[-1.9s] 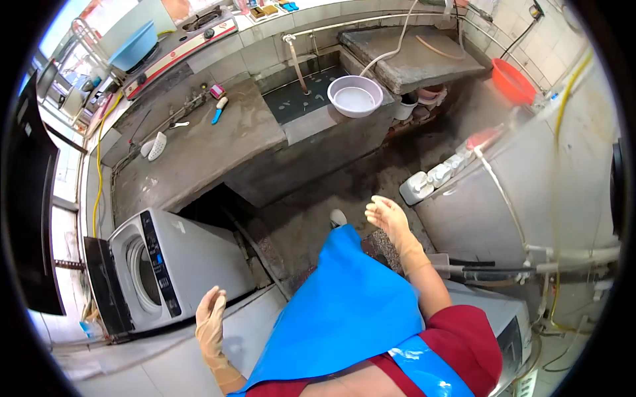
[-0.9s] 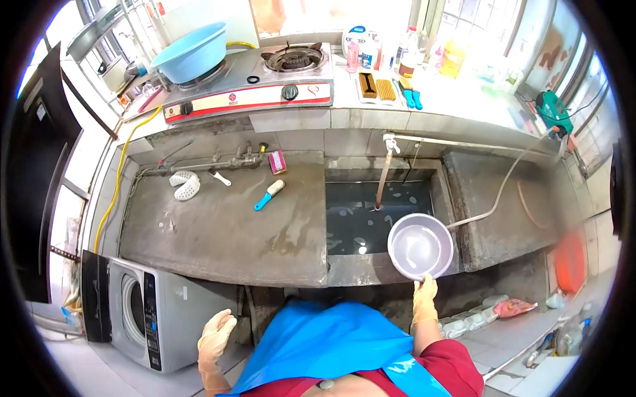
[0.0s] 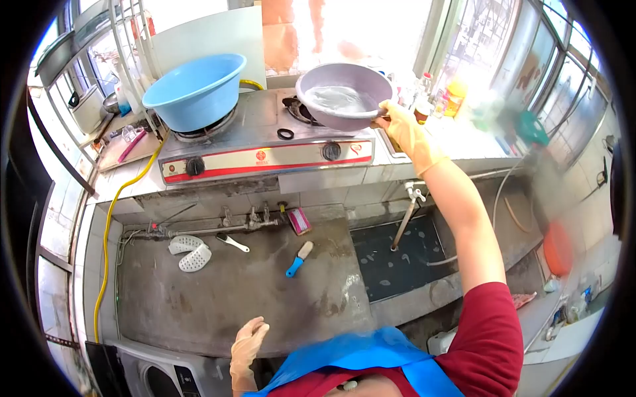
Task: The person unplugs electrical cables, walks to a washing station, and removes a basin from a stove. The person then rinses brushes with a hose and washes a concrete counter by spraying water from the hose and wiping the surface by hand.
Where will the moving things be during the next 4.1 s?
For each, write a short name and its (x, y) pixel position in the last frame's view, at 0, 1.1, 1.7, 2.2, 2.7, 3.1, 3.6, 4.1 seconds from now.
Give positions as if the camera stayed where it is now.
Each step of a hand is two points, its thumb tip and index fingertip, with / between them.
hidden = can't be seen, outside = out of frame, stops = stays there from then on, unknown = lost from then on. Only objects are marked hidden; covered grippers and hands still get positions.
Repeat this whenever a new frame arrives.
lavender plastic basin: (345, 95) (324, 83) stops
white-handled brush with dark bristles: (234, 242) (234, 242) (234, 242) (256, 263) (333, 284) stops
thick pinkish rubber hose: (402, 226) (402, 226) (402, 226) (402, 226) (402, 226) (398, 229) (400, 239) (412, 264)
left hand: (267, 327)/(260, 320) (264, 309)/(260, 305) (241, 238)/(237, 245) (262, 261)/(261, 268) (328, 285)/(316, 282) (355, 267)/(349, 264) (366, 284)/(386, 288) (371, 255)/(365, 252)
right hand: (380, 104)/(379, 106) (340, 92)/(345, 85) (357, 160)/(354, 155) (442, 288)/(434, 289) (401, 237)/(411, 232) (392, 249)/(392, 242) (406, 242)/(403, 241) (429, 214)/(435, 204)

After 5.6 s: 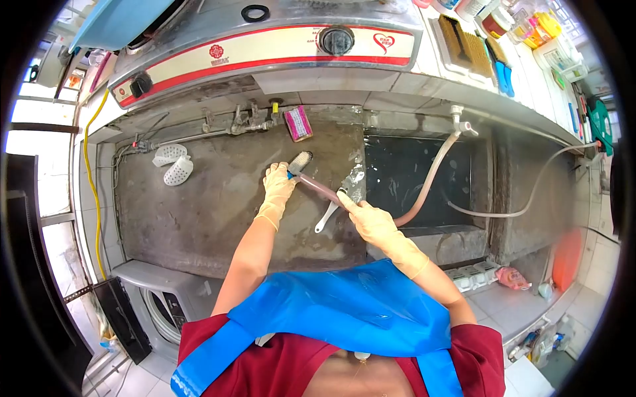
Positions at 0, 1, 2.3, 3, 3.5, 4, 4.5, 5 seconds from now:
white-handled brush with dark bristles: (329, 212) (329, 212) (329, 212) (329, 212) (329, 212) (329, 212) (329, 212) (335, 200)
blue-handled brush with pale bristles: (294, 168) (305, 173) (312, 173) (315, 171) (317, 172) (321, 172) (331, 175) (331, 175)
thick pinkish rubber hose: (412, 210) (417, 217) (418, 216) (417, 215) (417, 215) (418, 216) (436, 231) (437, 233)
left hand: (300, 181)/(287, 165) (298, 183)/(292, 168) (299, 184)/(295, 168) (298, 184)/(294, 167) (298, 184)/(294, 167) (299, 183)/(296, 168) (332, 207)/(323, 195) (337, 207)/(326, 197)
right hand: (357, 216)/(342, 194) (365, 216)/(352, 193) (363, 215)/(348, 193) (365, 209)/(351, 187) (362, 213)/(346, 192) (363, 214)/(348, 193) (394, 230)/(377, 211) (396, 233)/(379, 214)

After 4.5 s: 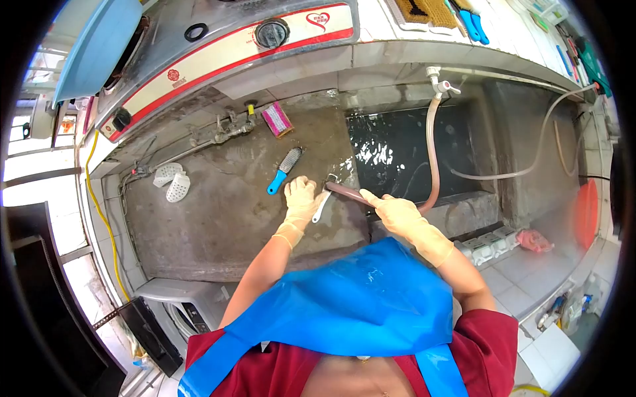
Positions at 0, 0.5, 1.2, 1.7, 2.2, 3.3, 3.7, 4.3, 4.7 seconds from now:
white-handled brush with dark bristles: (322, 203) (328, 187) (284, 168) (286, 165) (288, 169) (278, 177) (282, 177) (284, 171) (280, 170)
blue-handled brush with pale bristles: (284, 170) (284, 170) (284, 170) (284, 170) (276, 161) (291, 173) (295, 180) (294, 179) (290, 178)
thick pinkish rubber hose: (429, 202) (431, 204) (406, 189) (401, 185) (404, 185) (410, 193) (406, 191) (407, 193) (411, 195)
left hand: (323, 195)/(312, 184) (330, 194)/(318, 186) (290, 173)/(280, 169) (291, 176)/(284, 169) (288, 178)/(273, 162) (292, 179)/(292, 176) (296, 185)/(293, 168) (292, 182)/(287, 166) (288, 180)/(281, 165)
right hand: (385, 208)/(364, 192) (388, 210)/(367, 193) (351, 193)/(330, 173) (345, 193)/(322, 172) (348, 193)/(327, 170) (359, 197)/(339, 177) (350, 197)/(331, 178) (354, 204)/(332, 186) (360, 202)/(338, 183)

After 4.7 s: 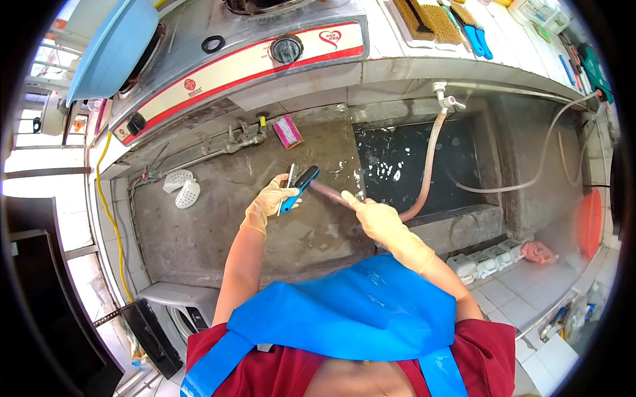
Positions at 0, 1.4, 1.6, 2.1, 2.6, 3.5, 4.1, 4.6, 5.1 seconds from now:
white-handled brush with dark bristles: (290, 181) (385, 102) (431, 21) (421, 1) (432, 7) (433, 5) (431, 8) (432, 5) (432, 16)
blue-handled brush with pale bristles: (299, 189) (409, 105) (453, 25) stops
thick pinkish rubber hose: (416, 207) (430, 216) (432, 214) (427, 209) (428, 205) (430, 200) (424, 208) stops
left hand: (297, 191)/(291, 176) (433, 121)/(410, 89) (476, 39)/(461, 22) (460, 11)/outside (476, 50)/(472, 23) (472, 48)/(468, 34) (457, 42)/(460, 39) (450, 28)/(465, 24) (462, 73)/(475, 64)
right hand: (366, 213)/(346, 195) (384, 232)/(368, 219) (389, 233)/(371, 219) (386, 233)/(367, 221) (383, 234)/(365, 221) (381, 234)/(364, 223) (381, 235)/(364, 225) (382, 237)/(363, 228) (380, 235)/(367, 230)

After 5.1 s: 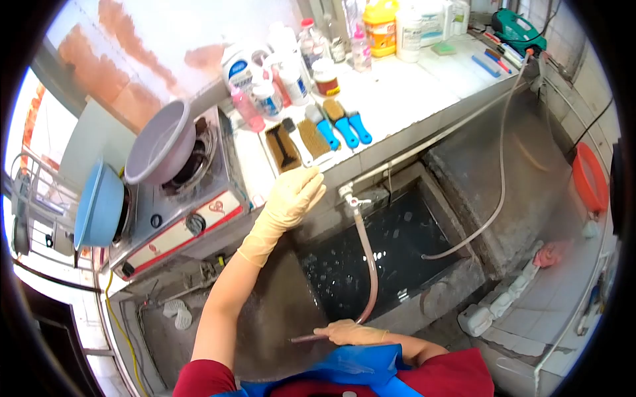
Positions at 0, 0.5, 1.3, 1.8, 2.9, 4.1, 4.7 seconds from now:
thick pinkish rubber hose: (372, 300) (389, 300) (412, 281) (412, 283) (388, 282) (362, 293) (369, 296)
pink rectangular scrub brush: hidden hidden hidden hidden (240, 264) (279, 282) (278, 280)
left hand: (320, 191)/(321, 179) (336, 174)/(335, 152) (339, 144)/(337, 140) (344, 144)/(343, 144) (249, 268)/(238, 268) (279, 281)/(281, 274) (277, 281)/(279, 273)
right hand: (330, 336)/(318, 334) (345, 327)/(335, 320) (379, 313)/(367, 303) (379, 314)/(367, 304) (348, 305)/(343, 286) (315, 304)/(304, 287) (320, 311)/(308, 295)

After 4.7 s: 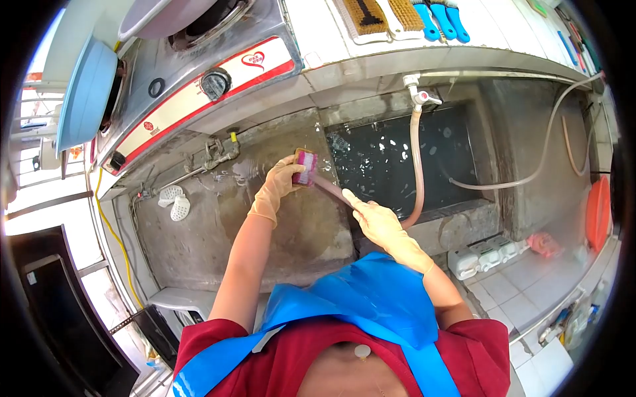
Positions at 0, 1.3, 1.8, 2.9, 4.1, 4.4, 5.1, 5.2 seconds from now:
thick pinkish rubber hose: (416, 211) (440, 207) (435, 205) (443, 208) (366, 242) (329, 244) (291, 221) (292, 216)
pink rectangular scrub brush: (304, 167) (439, 90) (488, 20) (486, 30) hidden hidden hidden hidden
left hand: (303, 168)/(305, 158) (443, 90)/(431, 69) (482, 39)/(459, 16) (484, 53)/(486, 17) (260, 298)/(249, 287) (248, 294)/(239, 284) (201, 243)/(186, 232) (189, 229)/(171, 215)
right hand: (356, 217)/(346, 194) (392, 217)/(382, 200) (390, 221)/(378, 208) (402, 225)/(389, 209) (331, 261)/(308, 256) (306, 255)/(281, 254) (281, 229)/(252, 211) (283, 227)/(255, 208)

